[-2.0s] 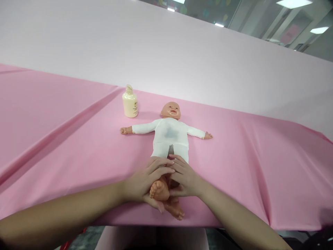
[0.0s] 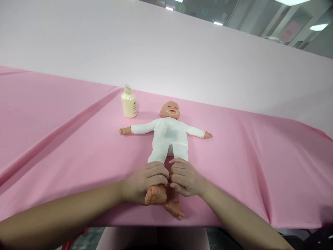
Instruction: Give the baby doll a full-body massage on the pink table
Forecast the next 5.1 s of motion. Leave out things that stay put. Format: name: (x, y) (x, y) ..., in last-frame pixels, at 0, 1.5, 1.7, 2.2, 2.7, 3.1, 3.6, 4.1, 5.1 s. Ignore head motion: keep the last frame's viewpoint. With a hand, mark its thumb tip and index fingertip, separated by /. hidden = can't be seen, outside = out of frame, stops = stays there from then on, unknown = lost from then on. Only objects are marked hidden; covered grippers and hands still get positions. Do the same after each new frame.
left hand: (165, 197)/(168, 189) (156, 194)/(158, 191) (157, 194)/(160, 192) (158, 193)/(163, 192) (159, 193)/(164, 193) (159, 194)/(162, 194) (159, 194)/(163, 196) (160, 195)/(172, 195) (160, 210)/(170, 212)
right hand: (172, 186)/(172, 186) (170, 184)/(170, 184) (169, 184)/(170, 184) (169, 184)/(169, 184) (169, 184)/(168, 183) (169, 183)/(169, 184) (169, 184)/(169, 184) (169, 183)/(168, 183) (165, 183)/(166, 185)

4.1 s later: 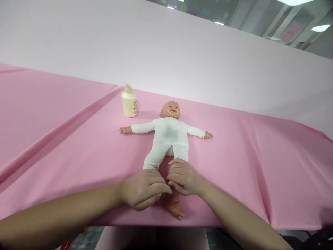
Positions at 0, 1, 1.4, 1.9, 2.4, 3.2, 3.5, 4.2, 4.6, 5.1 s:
left hand: (160, 195)/(173, 195) (160, 210)/(170, 213) (162, 207)/(171, 212) (164, 209)/(172, 211) (168, 202)/(180, 193) (168, 198)/(167, 187) (166, 198)/(168, 190) (167, 194)/(169, 190) stops
right hand: (169, 183)/(168, 183) (165, 183)/(166, 185) (164, 187)/(172, 188) (172, 172)/(173, 179) (175, 167)/(173, 175) (172, 177)/(167, 176) (173, 181)/(171, 181) (169, 208)/(173, 187) (168, 202)/(172, 188) (170, 215)/(176, 189)

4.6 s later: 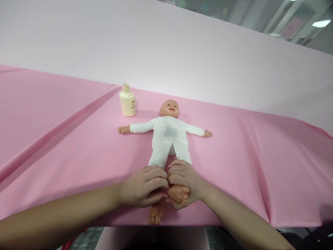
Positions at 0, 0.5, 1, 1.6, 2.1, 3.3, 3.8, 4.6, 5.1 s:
left hand: (166, 193)/(168, 189) (165, 192)/(168, 189) (163, 189)/(170, 188) (162, 188)/(169, 190) (162, 189)/(167, 192) (161, 190)/(164, 194) stops
right hand: (166, 202)/(170, 188) (169, 215)/(175, 189) (174, 202)/(173, 189) (174, 196)/(173, 191) (173, 199)/(176, 193) (173, 194)/(172, 195) (165, 207)/(174, 195) (166, 209)/(173, 195) (171, 197)/(173, 195)

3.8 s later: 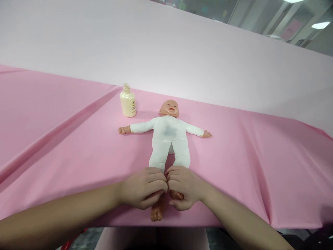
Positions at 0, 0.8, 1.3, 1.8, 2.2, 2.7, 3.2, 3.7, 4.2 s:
right hand: (165, 208)/(174, 195) (166, 209)/(173, 195) (171, 197)/(173, 196) (172, 192)/(170, 197) (175, 196)/(175, 198) (175, 196)/(173, 197) (170, 192)/(164, 197) (162, 203)/(163, 197) (164, 204)/(166, 194)

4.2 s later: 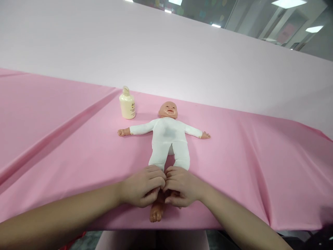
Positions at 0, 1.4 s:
left hand: (158, 189)/(161, 193) (166, 110)/(162, 111)
right hand: (163, 206)/(165, 196) (180, 149)/(185, 134)

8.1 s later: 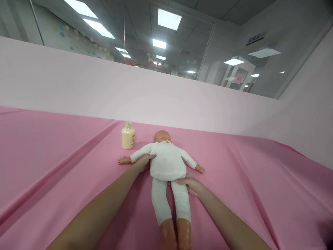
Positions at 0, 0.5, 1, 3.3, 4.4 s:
right hand: (177, 181)/(170, 171) (170, 163)/(170, 149) (154, 160)/(157, 149) (147, 152)/(142, 141) (168, 161)/(166, 150)

